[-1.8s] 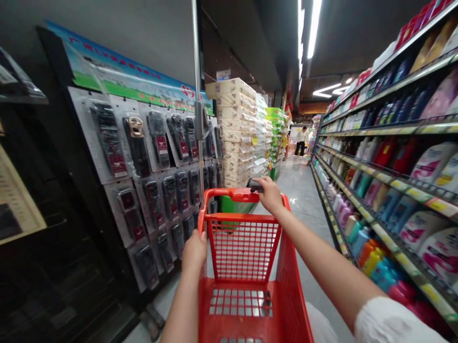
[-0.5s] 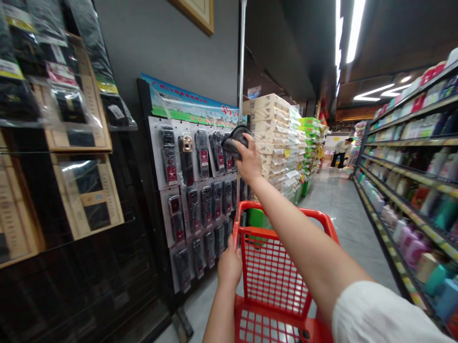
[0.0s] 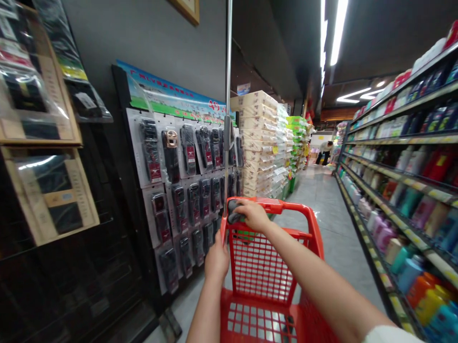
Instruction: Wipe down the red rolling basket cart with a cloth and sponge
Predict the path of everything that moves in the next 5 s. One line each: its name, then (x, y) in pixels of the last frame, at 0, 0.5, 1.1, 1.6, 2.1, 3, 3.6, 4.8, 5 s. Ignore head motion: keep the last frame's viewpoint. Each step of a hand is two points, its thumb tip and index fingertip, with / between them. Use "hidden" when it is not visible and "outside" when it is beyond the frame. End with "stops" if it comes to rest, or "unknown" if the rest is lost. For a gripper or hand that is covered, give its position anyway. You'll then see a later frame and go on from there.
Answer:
gray cloth with yellow sponge: (235, 212) (244, 199) (231, 213) (269, 198) (293, 203) (245, 216) (295, 222) (220, 261) (223, 234)
left hand: (224, 243)/(221, 230) (224, 247)/(220, 231) (224, 246)/(221, 229) (225, 243)/(222, 227) (225, 241)/(221, 227) (227, 244)/(223, 229) (226, 244)/(224, 227) (199, 235)/(227, 236) (199, 234)/(229, 236)
right hand: (245, 215)/(233, 212) (247, 202)/(246, 200) (236, 214)/(223, 204) (276, 207)/(265, 199) (300, 215)/(288, 206) (238, 228)/(232, 219) (305, 227)/(291, 221) (224, 267)/(215, 255) (225, 247)/(216, 240)

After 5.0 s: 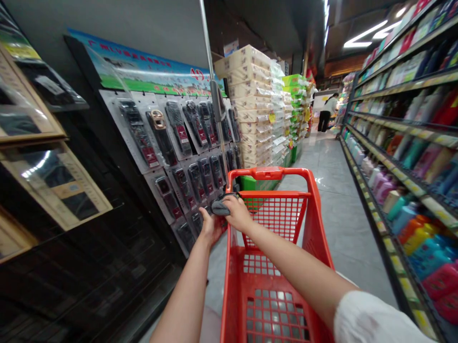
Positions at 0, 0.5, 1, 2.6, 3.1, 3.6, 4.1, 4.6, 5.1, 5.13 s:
gray cloth with yellow sponge: (223, 205) (251, 236) (242, 243) (243, 226) (238, 236) (239, 254) (286, 199) (277, 201) (236, 206) (236, 206)
left hand: (202, 207)/(230, 206) (221, 203)/(230, 202) (224, 205)/(230, 202) (219, 203)/(229, 201) (219, 205)/(230, 202) (229, 208)/(225, 201) (231, 213)/(225, 201) stops
right hand: (227, 215)/(218, 211) (241, 233)/(242, 227) (234, 234)/(231, 234) (245, 230)/(244, 224) (232, 230)/(229, 221) (236, 240)/(233, 242) (280, 201)/(288, 198) (273, 207)/(270, 201) (233, 217)/(228, 214) (233, 219)/(227, 218)

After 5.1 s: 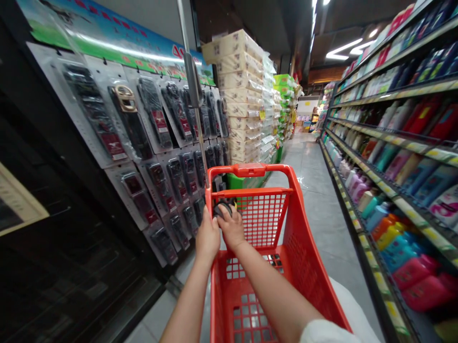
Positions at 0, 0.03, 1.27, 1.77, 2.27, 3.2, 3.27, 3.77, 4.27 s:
gray cloth with yellow sponge: (223, 210) (224, 210) (244, 219) (274, 204) (255, 226) (223, 263) (223, 264) (268, 258) (240, 264)
right hand: (220, 223)/(214, 219) (220, 225)/(213, 224) (245, 229)/(239, 230) (271, 213)/(276, 201) unknown

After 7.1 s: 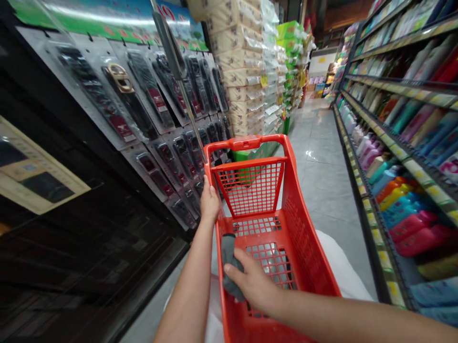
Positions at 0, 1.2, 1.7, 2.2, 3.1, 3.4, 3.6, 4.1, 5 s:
gray cloth with yellow sponge: hidden (247, 339) (266, 316) (277, 303) (254, 288) (309, 305) (296, 257) (310, 266) (282, 169)
left hand: (212, 187)/(205, 175) (219, 185)/(208, 174) (223, 191)/(210, 172) (222, 193)/(208, 175) (222, 194)/(207, 176) (222, 194)/(208, 176) (222, 195)/(208, 175) (220, 194)/(206, 175) (219, 194)/(205, 176)

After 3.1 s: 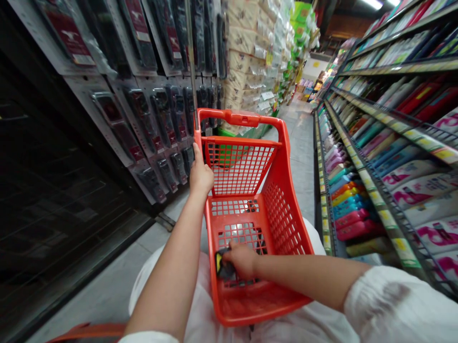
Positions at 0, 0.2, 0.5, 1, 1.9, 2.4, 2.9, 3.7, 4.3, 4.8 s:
gray cloth with yellow sponge: (225, 265) (276, 277) (269, 238) (285, 245) (272, 155) (274, 209) (276, 275) (286, 260) (276, 215) (267, 186)
right hand: (238, 272)/(230, 266) (280, 274)/(271, 279) (269, 247)/(264, 246) (288, 247)/(281, 242) (265, 171)/(263, 172) unknown

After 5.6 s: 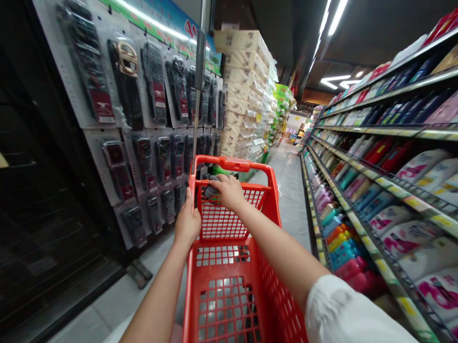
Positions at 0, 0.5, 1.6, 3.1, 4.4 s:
gray cloth with yellow sponge: (214, 190) (251, 188) (238, 182) (255, 237) (246, 247)
right hand: (220, 189)/(211, 181) (257, 187)/(254, 185) (240, 188)/(234, 180) (245, 240)/(245, 242) (249, 251)/(251, 245)

